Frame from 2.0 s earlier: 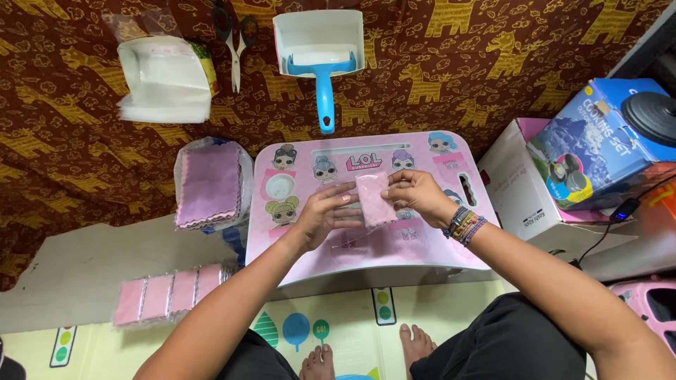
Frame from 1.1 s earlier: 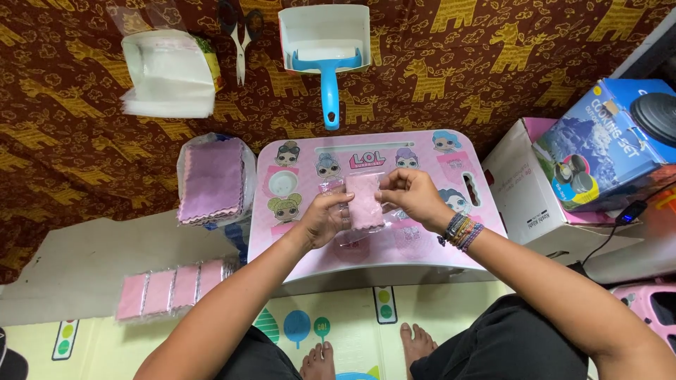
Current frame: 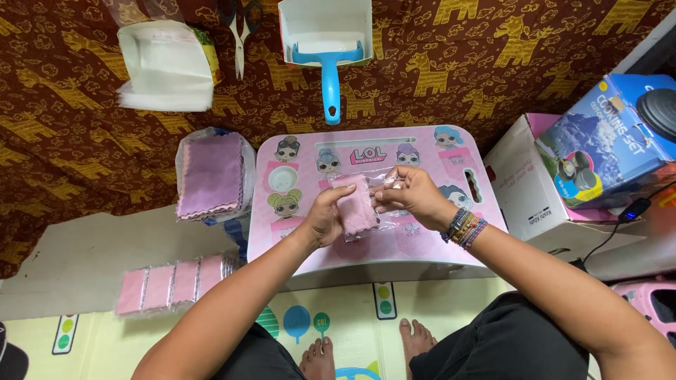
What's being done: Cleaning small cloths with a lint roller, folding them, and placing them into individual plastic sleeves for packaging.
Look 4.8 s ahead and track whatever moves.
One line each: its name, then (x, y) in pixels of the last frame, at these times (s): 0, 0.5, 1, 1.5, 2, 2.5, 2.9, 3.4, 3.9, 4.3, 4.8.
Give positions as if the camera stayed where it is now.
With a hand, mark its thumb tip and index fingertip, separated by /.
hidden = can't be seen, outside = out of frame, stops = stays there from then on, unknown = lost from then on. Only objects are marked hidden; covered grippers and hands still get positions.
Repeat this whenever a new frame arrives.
folded pink cloth: (355, 205) (352, 203) (355, 190) (371, 198) (375, 198) stops
clear plastic sleeve: (365, 203) (365, 197) (371, 182) (371, 197) (375, 198) stops
left hand: (359, 185)/(367, 182) (357, 180)/(361, 172) (356, 167)/(361, 161) (362, 186)/(359, 175) (364, 187)/(363, 179) (366, 188)/(364, 181) (363, 189)/(361, 180) (354, 186)/(355, 176) (351, 188)/(354, 178) (355, 193)/(352, 184) (352, 187)/(346, 171)
right hand: (376, 196)/(384, 186) (388, 177)/(393, 170) (369, 203)/(363, 210) (391, 192)/(388, 184) (396, 183)/(392, 175) (395, 188)/(390, 178) (395, 185)/(390, 176) (405, 183)/(398, 171) (410, 182)/(399, 173) (411, 184)/(400, 179) (414, 187)/(399, 181)

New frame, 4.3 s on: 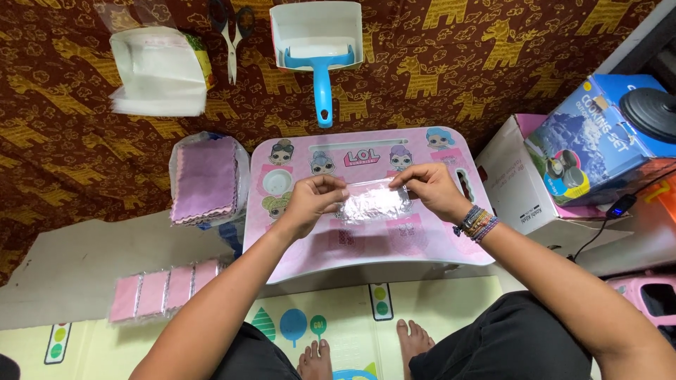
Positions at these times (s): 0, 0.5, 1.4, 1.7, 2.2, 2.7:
folded pink cloth: (373, 202) (369, 198) (373, 191) (370, 187) stops
clear plastic sleeve: (373, 201) (369, 197) (374, 191) (371, 187) stops
left hand: (347, 193)/(345, 185) (344, 188)/(338, 173) (349, 190)/(343, 174) (348, 184)/(341, 171) (357, 193)/(355, 177) (348, 202)/(333, 164)
right hand: (402, 184)/(391, 179) (405, 186)/(390, 181) (390, 193)/(387, 169) (390, 191)/(388, 167) (399, 161)/(396, 173) (394, 179)/(400, 159)

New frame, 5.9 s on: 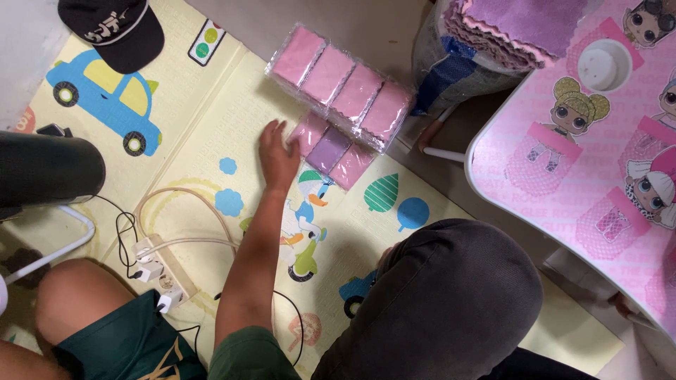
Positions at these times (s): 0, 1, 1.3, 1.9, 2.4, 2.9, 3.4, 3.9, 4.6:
purple and grey cloth: (523, 21) (523, 21) (523, 21) outside outside (661, 261) (656, 231) outside outside
left hand: (300, 142)/(287, 124) (414, 61)/(425, 51) (539, 62)/(559, 44) (555, 30)/(542, 41) outside outside (607, 219)/(619, 196) (598, 235)/(617, 215) (593, 229)/(609, 205)
right hand: (548, 354)/(556, 352) (483, 330)/(506, 307) (518, 310)/(519, 312) (523, 310)/(520, 311) outside outside outside outside unknown

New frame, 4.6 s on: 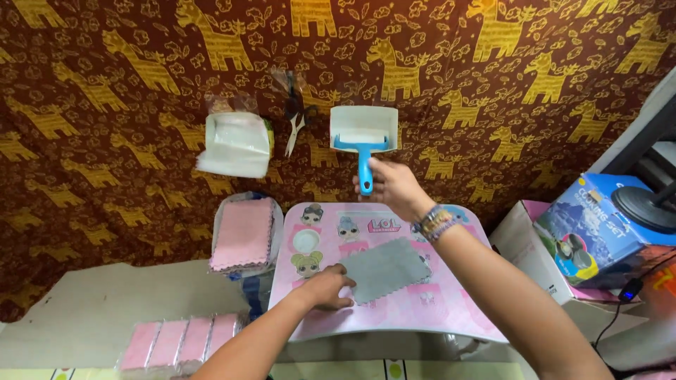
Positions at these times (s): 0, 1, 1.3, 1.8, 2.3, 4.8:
blue lint roller: (363, 155) (422, 275) (402, 248) (415, 269) (389, 264) (364, 259)
left hand: (351, 302)/(353, 286) (344, 309)/(349, 291) (345, 307)/(350, 290) (343, 310)/(348, 290) (343, 311)/(349, 290) outside
right hand: (370, 159)/(365, 167) (434, 292)/(433, 275) (412, 258)/(409, 247) (425, 283)/(424, 268) (396, 278)/(394, 265) (376, 276)/(376, 260)

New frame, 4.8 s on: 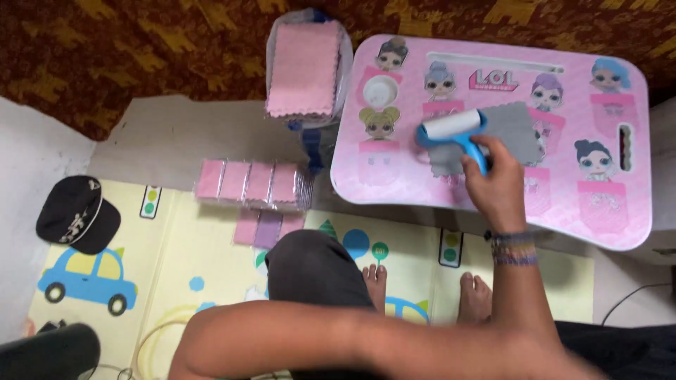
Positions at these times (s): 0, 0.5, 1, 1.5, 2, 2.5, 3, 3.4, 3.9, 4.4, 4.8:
blue lint roller: (457, 135) (435, 118) (452, 172) (485, 166) (471, 127) (506, 175) (486, 112) (519, 156) (494, 113) (521, 170) (520, 128)
left hand: (564, 360)/(592, 350) (376, 147)/(372, 139) (380, 152)/(381, 145) (399, 183)/(414, 177) (407, 190)/(420, 185) (412, 188)/(426, 166) (408, 193)/(427, 169) (407, 195)/(425, 169) (406, 191)/(427, 167) (407, 192)/(425, 167) (406, 190)/(420, 159)
right hand: (468, 160)/(473, 139) (441, 136)/(444, 118) (458, 200)/(460, 180) (494, 188)/(496, 170) (478, 148)/(481, 131) (519, 196)/(520, 176) (496, 129)/(499, 115) (530, 176)/(532, 158) (505, 128)/(508, 113) (544, 191)/(544, 172) (536, 143)/(539, 128)

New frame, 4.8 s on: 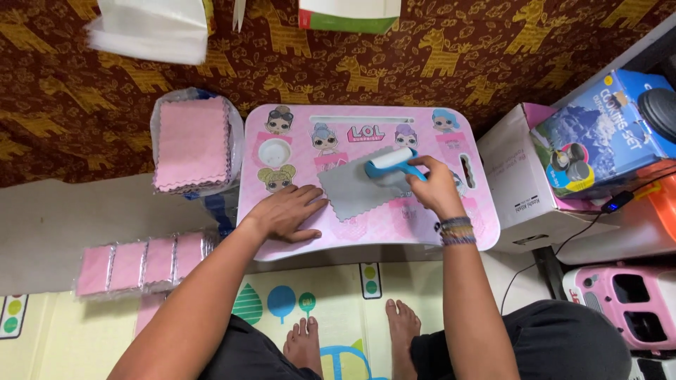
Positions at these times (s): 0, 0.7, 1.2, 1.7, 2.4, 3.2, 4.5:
purple and grey cloth: (364, 185) (364, 185) (364, 185) (364, 185) (361, 187) (383, 207) (373, 189)
blue lint roller: (397, 165) (386, 154) (477, 52) (356, 9) (350, 32) stops
left hand: (317, 233)/(324, 203) (308, 220)/(306, 181) (308, 221)/(306, 182) (309, 220)/(308, 181) (310, 211)/(308, 178) (370, 239)/(374, 233) (358, 195)/(346, 167)
right hand: (408, 176)/(408, 163) (388, 161)/(386, 165) (458, 75)/(459, 67) (351, 33)/(351, 29) (390, 182)/(380, 169) (407, 217)/(402, 215) (397, 196)/(393, 188)

